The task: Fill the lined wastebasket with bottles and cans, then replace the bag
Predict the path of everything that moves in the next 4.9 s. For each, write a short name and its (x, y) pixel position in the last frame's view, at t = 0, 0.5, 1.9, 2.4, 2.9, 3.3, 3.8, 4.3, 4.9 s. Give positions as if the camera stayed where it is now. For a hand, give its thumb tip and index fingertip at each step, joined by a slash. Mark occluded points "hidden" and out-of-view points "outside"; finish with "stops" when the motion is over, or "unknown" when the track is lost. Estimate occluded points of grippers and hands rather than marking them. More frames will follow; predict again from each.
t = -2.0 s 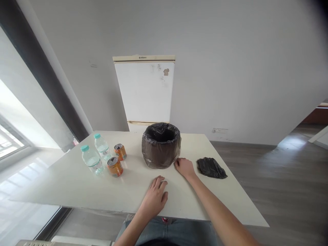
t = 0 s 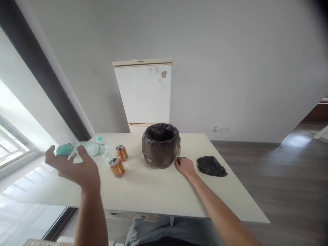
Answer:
clear plastic bottle with teal cap: (81, 150) (160, 124) (164, 137) stops
clear plastic bottle with teal cap: (105, 150) (105, 150) (105, 150) (105, 150) (135, 138) (160, 127) (168, 137) (170, 139) (169, 140)
left hand: (84, 151)/(56, 145) (157, 114)/(151, 108) (165, 132)/(162, 124) (108, 125)/(103, 120) unknown

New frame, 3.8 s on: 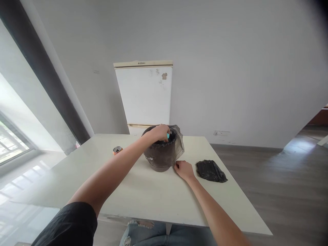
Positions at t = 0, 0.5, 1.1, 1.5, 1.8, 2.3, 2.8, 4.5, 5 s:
orange drink can: (110, 170) (110, 170) (110, 170) (110, 170) (111, 171) (145, 129) (156, 140) hidden hidden
orange drink can: (118, 151) (118, 151) (118, 151) (118, 151) (118, 151) (118, 151) (118, 151) hidden (142, 126)
left hand: (166, 143)/(168, 136) (166, 141)/(170, 141) (134, 134)/(134, 130) (115, 166)/(110, 157) (116, 166)/(114, 165) (148, 128)/(146, 123) (156, 145)/(157, 140) unknown

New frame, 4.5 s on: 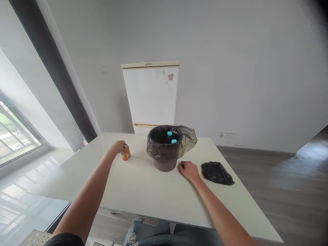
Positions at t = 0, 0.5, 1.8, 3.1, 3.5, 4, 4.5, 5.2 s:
orange drink can: hidden (150, 125) (162, 139) (162, 139) hidden hidden hidden hidden
black plastic trash bag: (169, 146) (169, 146) (169, 146) (165, 137) (165, 134) (165, 135) (165, 131) (166, 136)
right hand: (181, 165)/(182, 169) (181, 165)/(182, 169) (181, 164)/(182, 169) (196, 121)/(197, 123) (193, 125)/(198, 121) (188, 126)/(186, 132) (195, 119)/(194, 122) (167, 122)/(172, 122)

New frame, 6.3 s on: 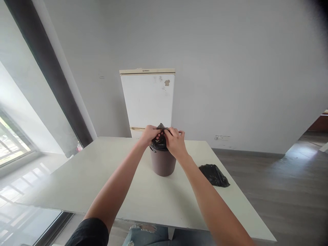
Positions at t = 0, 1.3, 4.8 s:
left hand: (164, 131)/(161, 134) (152, 126)/(151, 125) (142, 161)/(143, 167)
right hand: (166, 135)/(163, 132) (175, 131)/(178, 131) unknown

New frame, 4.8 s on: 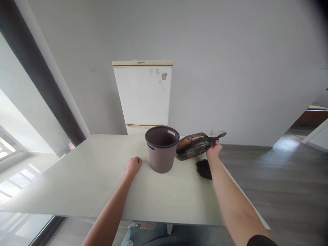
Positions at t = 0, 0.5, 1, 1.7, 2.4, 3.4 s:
black plastic trash bag: (205, 169) (205, 169) (205, 169) (198, 179) (160, 173) (177, 196)
left hand: (140, 159)/(140, 164) (139, 159)/(139, 165) (139, 159)/(139, 165) (137, 158)/(142, 166) (153, 168)/(157, 169) (176, 191)/(172, 188)

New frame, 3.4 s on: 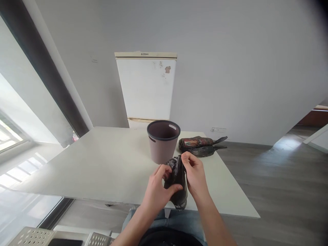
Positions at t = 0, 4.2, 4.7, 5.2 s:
black plastic trash bag: (176, 179) hidden (169, 159) (168, 160)

